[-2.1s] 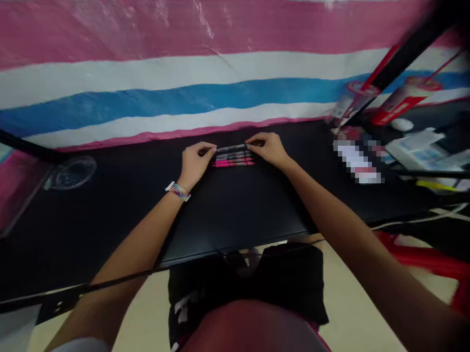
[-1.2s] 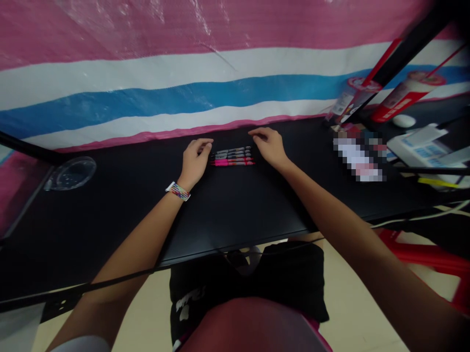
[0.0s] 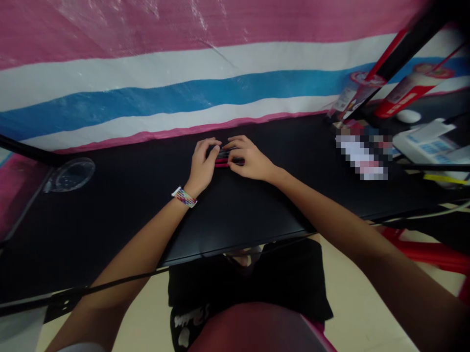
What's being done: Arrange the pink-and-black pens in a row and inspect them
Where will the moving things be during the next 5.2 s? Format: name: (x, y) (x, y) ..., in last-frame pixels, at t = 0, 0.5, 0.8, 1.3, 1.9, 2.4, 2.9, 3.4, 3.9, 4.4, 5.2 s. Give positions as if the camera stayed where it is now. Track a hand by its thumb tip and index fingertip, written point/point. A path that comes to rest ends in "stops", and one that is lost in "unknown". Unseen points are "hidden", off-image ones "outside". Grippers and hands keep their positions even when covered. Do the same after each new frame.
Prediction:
pink pen: (227, 165) (230, 166) (230, 151) (229, 144) (229, 142) (228, 140) (228, 139) (229, 134) (229, 139) stops
left hand: (218, 146)/(221, 146) (224, 154)/(227, 156) (229, 154)/(228, 154) (220, 148)/(221, 144) (214, 139)/(214, 150) (216, 146)/(212, 142) (204, 135)/(206, 153) (202, 139)/(202, 137) (206, 137)/(208, 153) (221, 148)/(208, 131) (215, 145)/(214, 145)
right hand: (231, 163)/(229, 168) (232, 167)/(231, 169) (235, 151)/(236, 152) (243, 138)/(244, 139) (243, 140)/(245, 137) (244, 138)/(246, 135) (244, 137)/(247, 133) (252, 131)/(255, 127) (243, 138)/(247, 135) stops

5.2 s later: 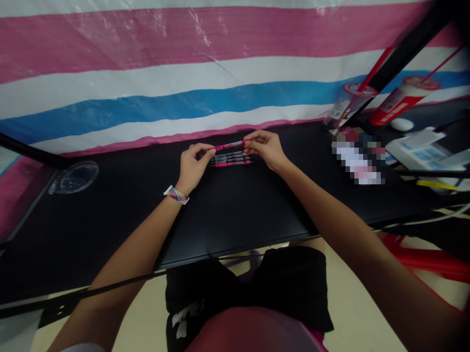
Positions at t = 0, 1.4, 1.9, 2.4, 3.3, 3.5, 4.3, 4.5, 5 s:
pink pen: (231, 163) (231, 163) (231, 163) (231, 163) (231, 163) (231, 163) (231, 163) (231, 163) (223, 171)
right hand: (243, 142)/(245, 140) (251, 132)/(234, 132) (251, 133)/(239, 133) (251, 132)/(237, 135) (246, 144)/(243, 144) (248, 148)/(242, 148) (251, 149)/(242, 151) (251, 146)/(241, 148) (235, 167)/(231, 169)

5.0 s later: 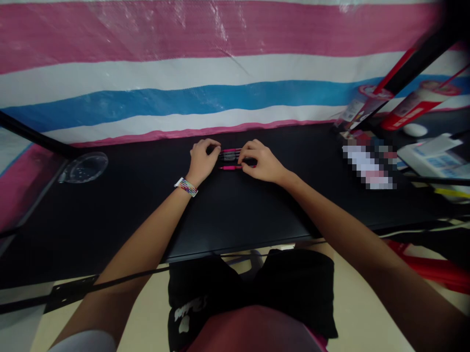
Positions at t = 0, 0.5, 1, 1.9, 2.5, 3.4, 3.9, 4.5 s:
pink pen: (236, 167) (243, 152) (242, 147) (239, 142) (242, 137) (242, 140) stops
left hand: (218, 148)/(220, 148) (234, 156)/(237, 155) (229, 148)/(230, 155) (221, 141)/(217, 147) (216, 139)/(213, 142) (225, 147)/(221, 145) (224, 144)/(222, 132) (223, 146)/(223, 142)
right hand: (243, 164)/(240, 166) (244, 153)/(242, 152) (249, 144)/(249, 141) (253, 141)/(253, 137) (259, 138)/(258, 133) (253, 142)/(253, 138) stops

